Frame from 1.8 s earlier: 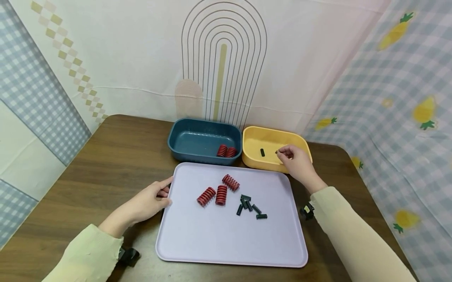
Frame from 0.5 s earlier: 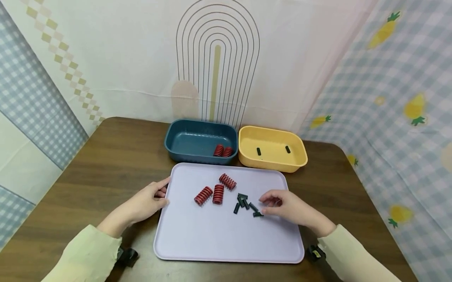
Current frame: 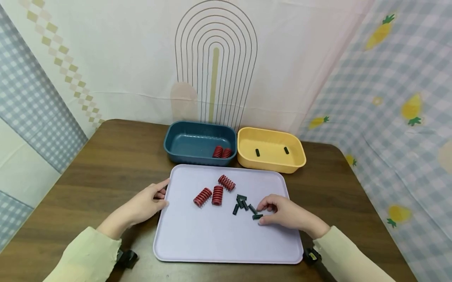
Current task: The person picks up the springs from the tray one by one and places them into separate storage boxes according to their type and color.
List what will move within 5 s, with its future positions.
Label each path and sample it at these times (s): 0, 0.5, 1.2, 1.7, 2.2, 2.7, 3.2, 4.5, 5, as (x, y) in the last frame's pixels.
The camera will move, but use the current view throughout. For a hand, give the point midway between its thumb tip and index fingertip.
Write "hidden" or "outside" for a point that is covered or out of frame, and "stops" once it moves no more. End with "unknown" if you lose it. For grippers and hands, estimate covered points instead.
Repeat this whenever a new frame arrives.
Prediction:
small dark green spring: (258, 216) (257, 216) (258, 213) (262, 203) (270, 179) (273, 163) (274, 151) hidden hidden
right hand: (260, 215) (261, 216) (262, 214) (266, 205) (274, 182) (277, 166) (278, 153) (294, 159) (278, 179)

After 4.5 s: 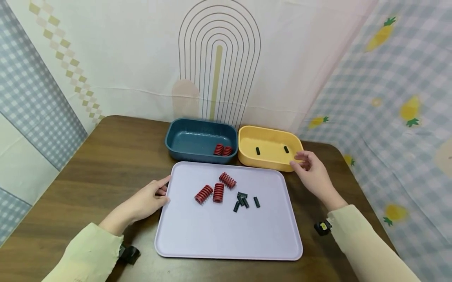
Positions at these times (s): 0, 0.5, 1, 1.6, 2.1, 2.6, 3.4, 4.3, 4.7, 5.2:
small dark green spring: (256, 202) (256, 202) (256, 202) (257, 201) (260, 197) (267, 180) (282, 150) (267, 156) stops
right hand: (294, 158) (279, 177) (259, 202) (257, 203) (260, 200) (266, 184) (281, 154) (279, 150) (272, 152) (248, 167)

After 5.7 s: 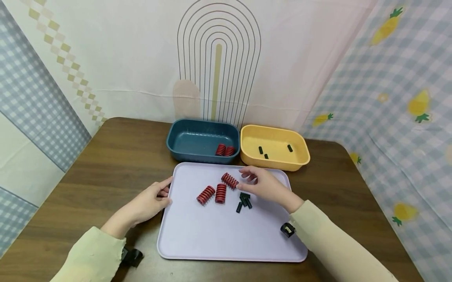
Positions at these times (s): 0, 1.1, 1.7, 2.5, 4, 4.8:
large red spring: (230, 181) (230, 181) (230, 181) (239, 174) (218, 142) (210, 144)
left hand: (174, 188) (174, 188) (174, 188) (173, 183) (177, 181) (186, 191)
right hand: (240, 179) (234, 185) (233, 185) (243, 178) (219, 146) (214, 148)

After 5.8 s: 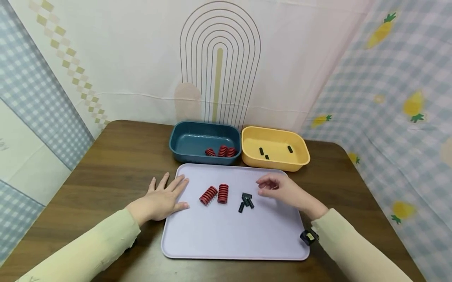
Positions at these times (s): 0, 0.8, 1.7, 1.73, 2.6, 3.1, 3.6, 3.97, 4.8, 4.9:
small dark green spring: (247, 195) (247, 194) (247, 194) (247, 194) (248, 195) (252, 190) (267, 172) (283, 149) (278, 147) (278, 147)
right hand: (258, 187) (252, 196) (252, 195) (252, 195) (252, 195) (255, 191) (269, 174) (288, 152) stops

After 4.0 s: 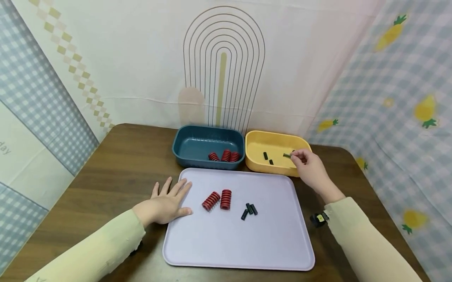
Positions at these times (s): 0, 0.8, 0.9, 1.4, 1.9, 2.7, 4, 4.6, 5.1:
small dark green spring: (287, 156) (281, 154) (281, 154) (284, 159) (272, 146) stops
large red spring: (225, 199) (225, 199) (225, 199) (225, 199) (225, 199) (225, 199) (226, 198) (227, 198) (232, 183)
right hand: (292, 157) (290, 156) (290, 156) (291, 156) (285, 154) (237, 188) (227, 198) (228, 200) (233, 184)

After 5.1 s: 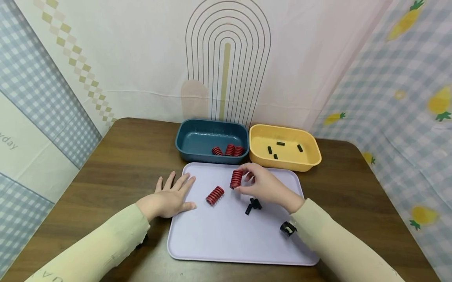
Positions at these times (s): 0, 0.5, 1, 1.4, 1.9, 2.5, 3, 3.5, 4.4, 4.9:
large red spring: (236, 179) (238, 155) (233, 141) (230, 142) (227, 145) (213, 150) stops
small dark green spring: (258, 204) (258, 204) (258, 204) (258, 204) (258, 204) (258, 204) (258, 204) (258, 204) (262, 200) (282, 165)
right hand: (237, 180) (240, 157) (234, 143) (231, 143) (229, 145) (234, 145) (245, 173) (258, 204) (262, 202) (282, 167)

